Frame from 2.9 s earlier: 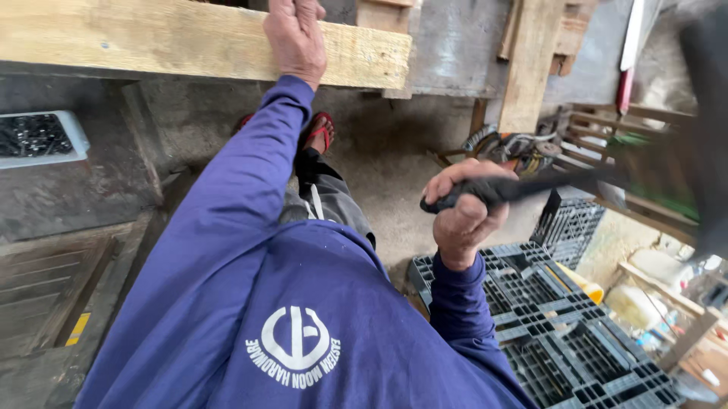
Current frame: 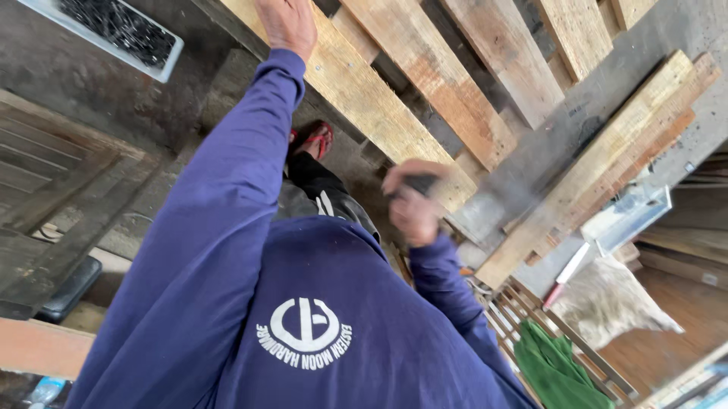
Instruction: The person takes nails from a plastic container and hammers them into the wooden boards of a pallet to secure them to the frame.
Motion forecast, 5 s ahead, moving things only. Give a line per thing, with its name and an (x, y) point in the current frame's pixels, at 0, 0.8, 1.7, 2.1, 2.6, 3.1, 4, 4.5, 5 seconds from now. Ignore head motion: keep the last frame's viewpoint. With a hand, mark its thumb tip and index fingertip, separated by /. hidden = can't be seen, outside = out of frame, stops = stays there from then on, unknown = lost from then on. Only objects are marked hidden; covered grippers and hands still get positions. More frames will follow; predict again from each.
claw hammer with black grip: (423, 184) (362, 86) outside outside outside outside outside outside outside
left hand: outside/(284, 1) outside outside outside outside outside outside outside outside
right hand: (415, 190)/(411, 169) (338, 144)/(337, 149) outside/(175, 17) outside/(201, 7) outside/(216, 10) outside outside outside outside

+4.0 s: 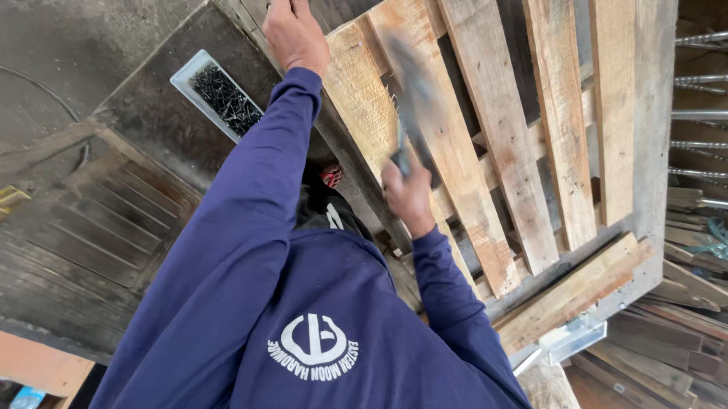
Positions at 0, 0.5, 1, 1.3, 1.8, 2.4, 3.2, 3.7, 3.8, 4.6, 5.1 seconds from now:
claw hammer with black grip: (405, 114) (387, 115) (378, 106) (487, 162) (404, 135) (389, 138) (384, 143) (379, 123) (389, 123) (392, 122) (365, 115)
small bunch of dark nails: hidden hidden hidden hidden (324, 81) (339, 87) (326, 56) hidden hidden hidden hidden
left hand: outside/(293, 2) outside outside outside (311, 49)/(319, 42) (342, 53)/(342, 63) (355, 53)/(355, 47) (355, 61)/(360, 54) (356, 62)/(357, 55) outside outside
right hand: (387, 159)/(391, 163) (389, 152)/(386, 153) (383, 166)/(390, 170) (403, 175)/(405, 159) (390, 177)/(388, 184) (381, 178)/(379, 186) (377, 183)/(376, 192) (376, 176)/(377, 181) (380, 179)/(380, 186) (374, 170)/(384, 165) (363, 146)/(367, 161)

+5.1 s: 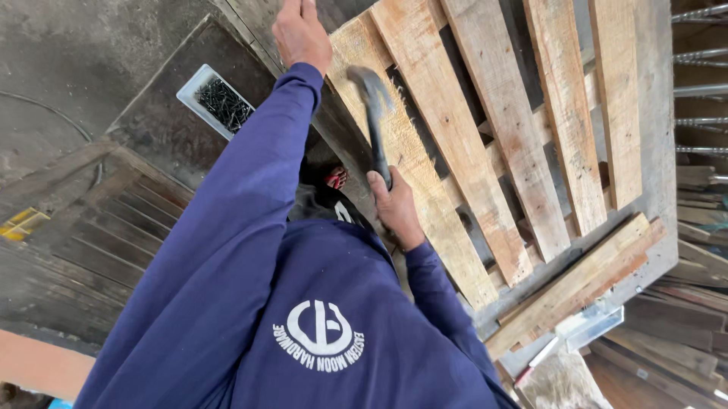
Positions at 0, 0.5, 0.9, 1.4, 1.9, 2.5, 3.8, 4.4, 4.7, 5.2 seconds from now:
claw hammer with black grip: (375, 131) (369, 128) (412, 146) (426, 117) (415, 110) (492, 97) (398, 118) (400, 100) (427, 125) (625, 182)
single steel nail: hidden hidden hidden outside outside (394, 2) hidden hidden hidden (415, 17)
left hand: outside/(307, 3) outside (354, 17)/(351, 9) outside outside (395, 4)/outside (340, 32)/(338, 11) (322, 43)/(330, 23) (361, 39)/(357, 17) (373, 38)/(371, 23)
right hand: (374, 161)/(378, 175) (364, 182)/(365, 190) (399, 198)/(396, 196) (415, 156)/(413, 165) (408, 159)/(408, 169) (439, 151)/(431, 144) (394, 162)/(397, 166) (412, 158)/(411, 159) (416, 171)/(414, 172) (501, 184)/(491, 154)

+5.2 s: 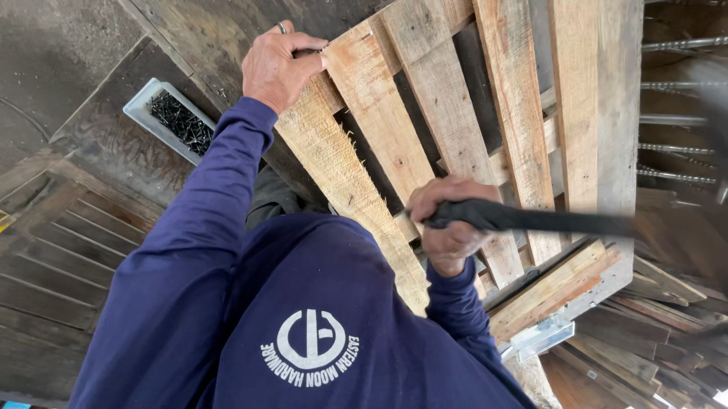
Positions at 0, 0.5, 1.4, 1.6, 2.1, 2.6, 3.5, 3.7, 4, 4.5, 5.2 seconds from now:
claw hammer with black grip: (569, 223) (597, 298) (400, 131) (380, 122) (376, 125) (369, 128) (458, 136) (478, 177) (522, 196) (586, 294) (438, 122)
small bunch of dark nails: hidden hidden (256, 59) (285, 58) (293, 68) (289, 42) hidden hidden hidden hidden outside
single steel nail: hidden hidden hidden hidden (299, 33) (313, 40) (329, 56) (329, 56) (329, 56) hidden hidden
left hand: (324, 61)/(322, 45) (324, 67)/(323, 48) (258, 23)/(261, 19) (270, 31)/(288, 14) (296, 33)/(294, 40) (310, 34)/(305, 35) (285, 36)/(296, 17) (247, 25)/(257, 13) (246, 25)/(251, 22) (249, 19)/outside (320, 2)/outside
right hand: (450, 222)/(441, 188) (449, 208)/(454, 175) (370, 178)/(374, 175) (373, 176)/(374, 183) (370, 169)/(371, 179) (365, 183)/(367, 187) (411, 218)/(395, 184) (412, 206)/(399, 174) (458, 219)/(440, 180) (472, 265)/(476, 202) (416, 177)/(411, 175)

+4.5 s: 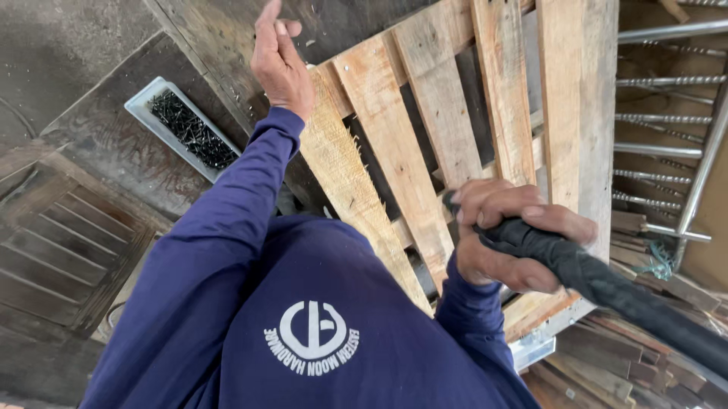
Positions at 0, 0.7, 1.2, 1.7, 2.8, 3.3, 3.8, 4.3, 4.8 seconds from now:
claw hammer with black grip: (609, 290) (451, 132) (448, 108) (532, 121) (441, 120) (429, 117) (430, 107) (599, 170) (669, 230)
single steel nail: hidden hidden outside (459, 3) (476, 15) stops
left hand: (279, 24)/outside (355, 13)/outside (427, 10)/outside (430, 16)/(433, 8) (403, 24)/(403, 5) (390, 28)/(385, 27) (394, 14)/(400, 2) (420, 29)/(415, 25) (418, 18)/(414, 14)
right hand: (500, 263)/(504, 206) (428, 183)/(422, 181) (434, 149)/(425, 156) (472, 166)/(460, 153) (425, 162)/(416, 164) (422, 164)/(422, 164) (423, 161)/(420, 161) (529, 203)/(520, 174) (581, 220)/(573, 176)

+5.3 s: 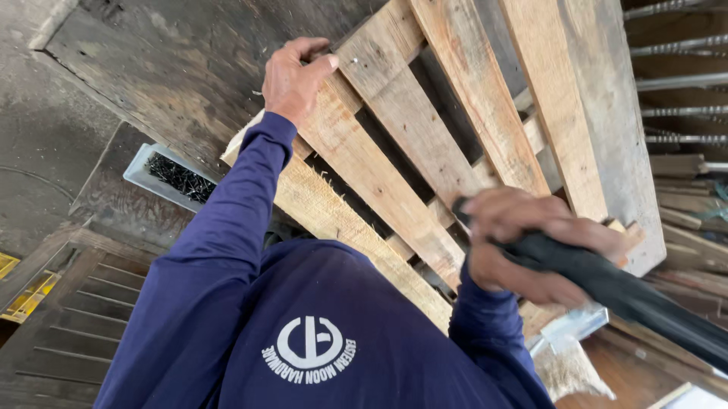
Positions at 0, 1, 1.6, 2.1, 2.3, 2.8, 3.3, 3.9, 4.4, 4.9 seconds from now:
claw hammer with black grip: (620, 293) (392, 126) (375, 230) (351, 217) (306, 223) (291, 225) (282, 216) (277, 203) (277, 194) (269, 194)
handful of dark nails: hidden hidden hidden hidden hidden (203, 133) (197, 157) (193, 167) (175, 160) (165, 168)
left hand: (333, 60)/(324, 43) (306, 22)/(293, 32) (284, 101)/(276, 111) unknown
right hand: (530, 266)/(517, 202) (390, 166)/(390, 173) (368, 273)/(370, 271) (335, 261)/(343, 263) (299, 273)/(310, 269) (287, 266)/(301, 252) (279, 261)/(294, 249) (270, 252)/(289, 242) (269, 245)/(288, 236) (273, 240)/(285, 227)

